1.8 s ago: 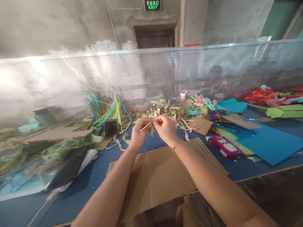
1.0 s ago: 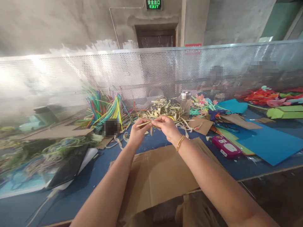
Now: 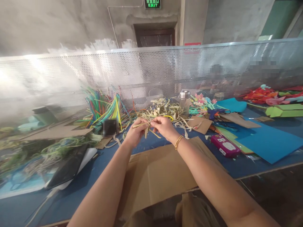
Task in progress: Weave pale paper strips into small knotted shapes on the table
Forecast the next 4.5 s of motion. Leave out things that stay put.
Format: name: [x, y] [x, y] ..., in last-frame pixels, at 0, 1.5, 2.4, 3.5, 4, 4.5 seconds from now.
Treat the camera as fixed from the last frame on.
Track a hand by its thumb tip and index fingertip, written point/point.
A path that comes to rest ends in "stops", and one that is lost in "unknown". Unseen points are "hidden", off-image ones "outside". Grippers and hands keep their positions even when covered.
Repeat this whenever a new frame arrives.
pale woven paper strip knot: [148, 125] [152, 124] [147, 121] [150, 119] [144, 118] [150, 121]
left hand: [149, 125]/[147, 124] [155, 128]/[154, 126] [150, 124]/[148, 121] [148, 128]/[149, 127] [148, 122]/[146, 118] [149, 122]/[150, 124]
right hand: [151, 123]/[150, 125] [159, 115]/[159, 118] [150, 122]/[150, 117] [139, 132]/[135, 133] [151, 121]/[151, 122] [155, 120]/[155, 121]

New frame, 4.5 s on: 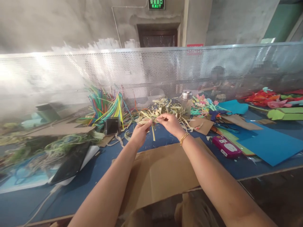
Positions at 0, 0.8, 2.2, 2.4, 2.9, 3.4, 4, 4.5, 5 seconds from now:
pale woven paper strip knot: [152, 120] [154, 123] [156, 125] [157, 127] [157, 129] [149, 121] [152, 125] [152, 121] [152, 122]
left hand: [152, 121]/[152, 123] [155, 124]/[152, 125] [159, 127]/[157, 130] [160, 128]/[159, 129] [161, 130]/[159, 130] [155, 125]/[151, 124] [158, 129]/[156, 127] [154, 126]/[154, 121] [154, 124]/[152, 120]
right hand: [157, 119]/[157, 120] [159, 117]/[160, 119] [156, 121]/[158, 123] [156, 121]/[158, 123] [159, 118]/[161, 121] [155, 125]/[155, 125] [157, 121]/[156, 123] [159, 119]/[156, 121] [159, 118]/[158, 117]

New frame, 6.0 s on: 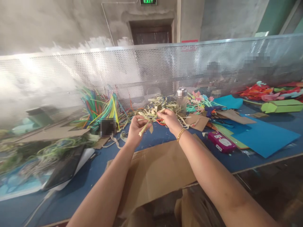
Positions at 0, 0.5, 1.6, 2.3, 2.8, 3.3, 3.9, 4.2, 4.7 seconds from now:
pale woven paper strip knot: [149, 122] [150, 125] [150, 123] [147, 124] [147, 126] [146, 127] [147, 123] stops
left hand: [151, 125]/[145, 120] [153, 128]/[151, 125] [154, 126]/[154, 124] [154, 126]/[153, 125] [156, 130]/[154, 128] [153, 130]/[152, 128] [150, 129]/[148, 123] [148, 126]/[148, 125] [148, 124]/[148, 123]
right hand: [157, 113]/[158, 113] [151, 120]/[152, 121] [152, 122]/[152, 122] [150, 123]/[152, 125] [149, 123]/[151, 129] [149, 122]/[150, 127] [152, 125]/[152, 125] stops

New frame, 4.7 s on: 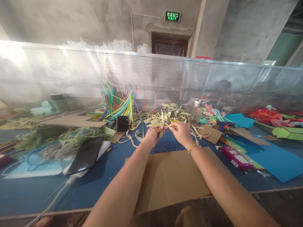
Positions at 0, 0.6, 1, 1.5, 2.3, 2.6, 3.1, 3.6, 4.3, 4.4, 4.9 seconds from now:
pale woven paper strip knot: [163, 127] [164, 126] [162, 127] [160, 126] [162, 125] [161, 125] [160, 125] [161, 125] [158, 125] [157, 125] [166, 126]
left hand: [165, 127]/[165, 127] [165, 128]/[165, 127] [165, 130]/[165, 131] [165, 130]/[165, 130] [165, 126]/[164, 125] [164, 127]/[163, 126] [162, 126]/[161, 125] [163, 127]/[161, 124] [161, 125]/[159, 125] [161, 125]/[158, 124] [167, 128]/[165, 130]
right hand: [170, 127]/[169, 128] [171, 127]/[170, 129] [163, 129]/[163, 124] [161, 130]/[158, 130] [165, 131]/[166, 137] [164, 132]/[165, 138] [163, 134]/[165, 140] [163, 135]/[165, 140] [164, 131]/[164, 131] [166, 129]/[164, 129] [168, 128]/[168, 127]

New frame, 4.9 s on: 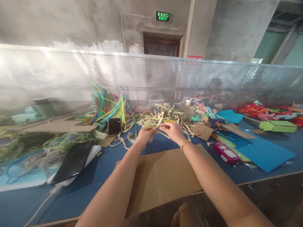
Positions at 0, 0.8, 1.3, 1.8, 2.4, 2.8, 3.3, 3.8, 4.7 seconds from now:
pale woven paper strip knot: [158, 126] [157, 132] [155, 134] [155, 133] [155, 134] [156, 133] [155, 134] stops

